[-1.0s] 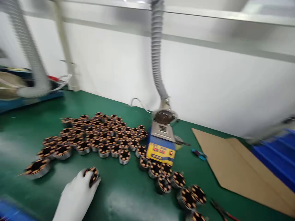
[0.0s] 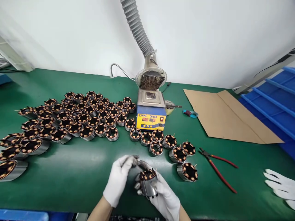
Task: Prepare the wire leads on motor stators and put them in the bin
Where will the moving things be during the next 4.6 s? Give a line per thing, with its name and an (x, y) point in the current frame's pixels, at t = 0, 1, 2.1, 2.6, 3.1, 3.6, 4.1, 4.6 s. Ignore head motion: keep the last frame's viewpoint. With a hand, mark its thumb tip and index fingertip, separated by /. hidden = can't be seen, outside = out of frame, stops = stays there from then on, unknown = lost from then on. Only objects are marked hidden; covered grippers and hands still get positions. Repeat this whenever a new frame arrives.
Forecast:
copper-wound motor stator: (148, 183) (151, 174) (142, 180) (136, 179) (136, 181) (136, 181) (136, 180) (136, 178)
left hand: (134, 159)/(138, 162) (149, 191)/(148, 161) (126, 156)/(126, 155) (122, 152)/(125, 152) (125, 155)/(126, 154) (136, 169)/(137, 163) (126, 152)/(129, 149) (129, 157)/(129, 156)
right hand: (151, 183)/(140, 164) (157, 163)/(141, 164) (138, 188)/(140, 166) (130, 183)/(134, 177) (129, 183)/(133, 182) (130, 182)/(134, 183) (131, 183)/(133, 182) (128, 183)/(134, 164)

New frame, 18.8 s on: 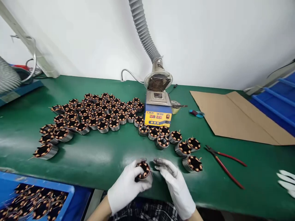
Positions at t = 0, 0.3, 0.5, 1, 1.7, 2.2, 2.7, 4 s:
copper-wound motor stator: (143, 171) (158, 199) (162, 199) (154, 170) (160, 170) (160, 171) (162, 171) (153, 169)
left hand: (150, 185)/(149, 180) (160, 204)/(162, 202) (171, 209)/(164, 202) (157, 180)/(157, 170) (158, 185)/(160, 156) (156, 174)/(155, 155) (161, 184)/(162, 161) (150, 149)/(147, 144)
right hand: (160, 169)/(157, 161) (160, 201)/(159, 189) (162, 182)/(162, 186) (162, 173)/(150, 162) (167, 162)/(158, 161) (168, 162)/(155, 162) unknown

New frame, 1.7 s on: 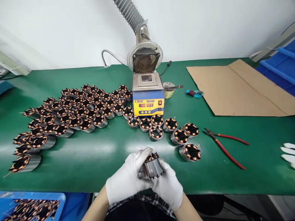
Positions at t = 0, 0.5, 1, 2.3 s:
copper-wound motor stator: (153, 166) (153, 167) (155, 166) (146, 163)
left hand: (151, 184)/(152, 150) (147, 172)/(147, 149) (154, 182)/(154, 156) (138, 147)/(136, 140)

